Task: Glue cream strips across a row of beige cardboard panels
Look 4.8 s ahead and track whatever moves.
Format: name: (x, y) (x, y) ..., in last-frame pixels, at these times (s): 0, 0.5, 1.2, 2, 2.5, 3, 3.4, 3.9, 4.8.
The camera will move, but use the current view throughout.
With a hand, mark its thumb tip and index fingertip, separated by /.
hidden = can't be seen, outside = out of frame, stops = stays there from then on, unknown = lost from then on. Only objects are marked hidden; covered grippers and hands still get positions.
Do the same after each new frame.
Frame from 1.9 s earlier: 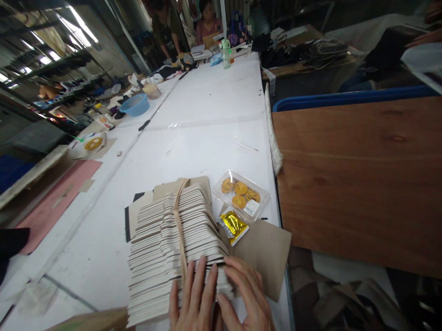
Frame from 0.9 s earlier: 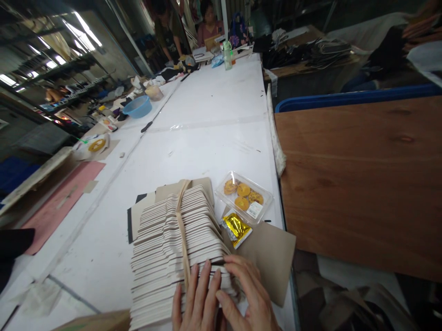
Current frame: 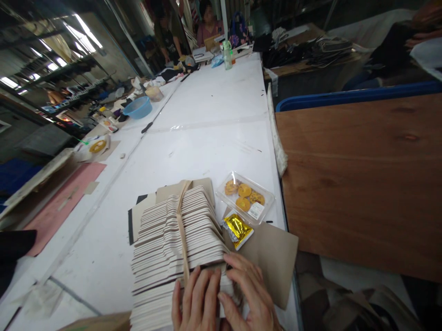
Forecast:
left hand: (218, 300)/(215, 272) (218, 297)/(217, 269) (218, 296)/(218, 271) (221, 294)/(218, 265) (219, 296)/(218, 266) (217, 289)/(218, 265) (216, 291)/(216, 264) (211, 288)/(213, 261) (222, 286)/(205, 252)
right hand: (225, 291)/(227, 279) (226, 291)/(226, 277) (225, 293)/(228, 283) (224, 279)/(222, 255) (224, 284)/(222, 259) (223, 287)/(223, 264) (223, 287)/(223, 264) (222, 288)/(224, 263) (227, 273)/(228, 248)

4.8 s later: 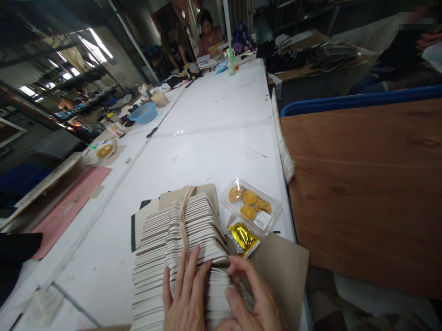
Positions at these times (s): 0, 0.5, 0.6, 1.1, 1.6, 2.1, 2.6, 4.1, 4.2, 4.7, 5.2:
left hand: (226, 304)/(208, 264) (229, 309)/(211, 273) (229, 309)/(211, 273) (224, 310)/(211, 274) (226, 307)/(209, 261) (225, 297)/(211, 258) (226, 295)/(212, 265) (219, 286)/(209, 256) (220, 287)/(209, 256) (219, 287)/(210, 259) (215, 283)/(207, 252)
right hand: (233, 289)/(233, 262) (233, 278)/(224, 257) (233, 280)/(224, 258) (231, 284)/(227, 270) (232, 278)/(227, 257) (228, 277)/(221, 257) (227, 275)/(222, 267) (223, 268)/(218, 262) (224, 270)/(218, 263) stops

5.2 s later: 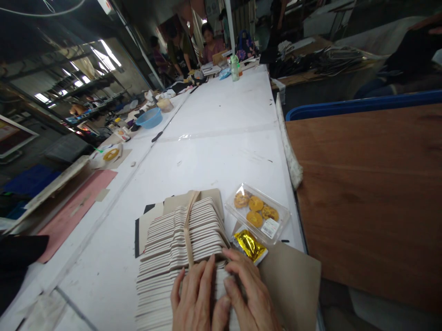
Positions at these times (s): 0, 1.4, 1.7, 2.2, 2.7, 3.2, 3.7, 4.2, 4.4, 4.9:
left hand: (222, 295)/(214, 261) (223, 289)/(214, 263) (225, 290)/(216, 264) (228, 290)/(217, 262) (221, 285)/(211, 258) (222, 281)/(211, 253) (222, 279)/(212, 253) (223, 279)/(212, 252) (223, 279)/(212, 253) (213, 266)/(213, 245)
right hand: (228, 282)/(224, 274) (230, 264)/(223, 253) (227, 259)/(220, 252) (228, 262)/(221, 261) (227, 264)/(220, 260) (227, 256)/(220, 246) (225, 259)/(219, 256) (227, 254)/(220, 245) (225, 246)/(217, 239) (223, 249)/(217, 253)

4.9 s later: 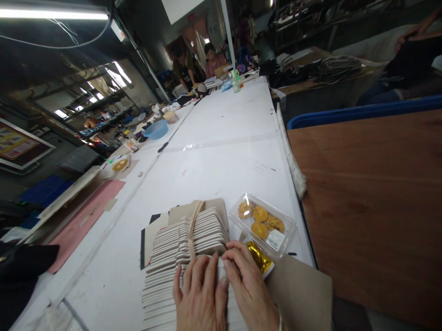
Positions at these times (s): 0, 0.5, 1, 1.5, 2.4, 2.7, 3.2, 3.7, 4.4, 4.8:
left hand: (217, 279)/(217, 257) (219, 280)/(219, 258) (219, 282)/(216, 260) (218, 279)/(214, 254) (220, 280)/(215, 257) (220, 280)/(215, 256) (220, 281)/(215, 258) (216, 274)/(206, 246) (220, 272)/(214, 251) (220, 273)/(213, 250)
right hand: (228, 262)/(221, 265) (227, 262)/(222, 267) (227, 251)/(221, 246) (227, 255)/(220, 260) (227, 243)/(221, 239) (226, 244)/(223, 239) (226, 245)/(224, 239) (228, 249)/(224, 255) (228, 242)/(222, 232) (227, 242)/(220, 231)

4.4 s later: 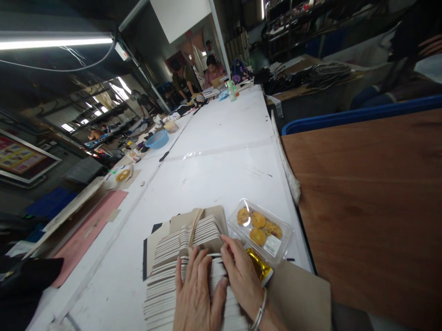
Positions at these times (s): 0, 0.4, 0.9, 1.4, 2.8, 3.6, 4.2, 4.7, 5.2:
left hand: (219, 279)/(213, 258) (218, 280)/(212, 258) (218, 281)/(210, 253) (217, 279)/(208, 251) (216, 279)/(209, 255) stops
right hand: (226, 249)/(220, 239) (225, 249)/(218, 239) (225, 251)/(219, 240) (225, 253)/(219, 252) (224, 257)/(219, 258) (223, 243)/(219, 233) (222, 243)/(217, 249) (222, 241)/(215, 238) (220, 239)/(215, 247)

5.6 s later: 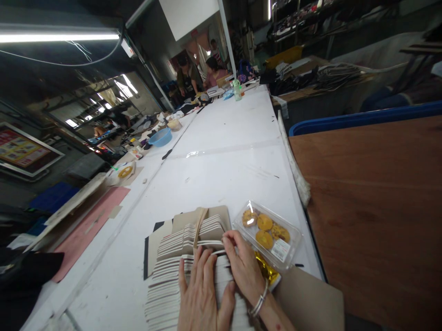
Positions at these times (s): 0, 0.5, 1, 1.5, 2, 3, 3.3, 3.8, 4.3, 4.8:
left hand: (225, 283)/(217, 257) (224, 282)/(217, 257) (225, 282)/(217, 257) (224, 282)/(217, 256) (224, 282)/(217, 257) (219, 275)/(216, 255) (205, 231)/(211, 228) (205, 229)/(216, 225) (206, 230)/(215, 225) (206, 237)/(212, 242)
right hand: (227, 239)/(222, 239) (225, 235)/(220, 231) (224, 237)/(219, 242) (222, 228)/(218, 224) (223, 230)/(219, 237) (223, 232)/(217, 238) (223, 233)/(219, 241) (224, 233)/(219, 241) (224, 234)/(220, 243) (225, 228)/(218, 226)

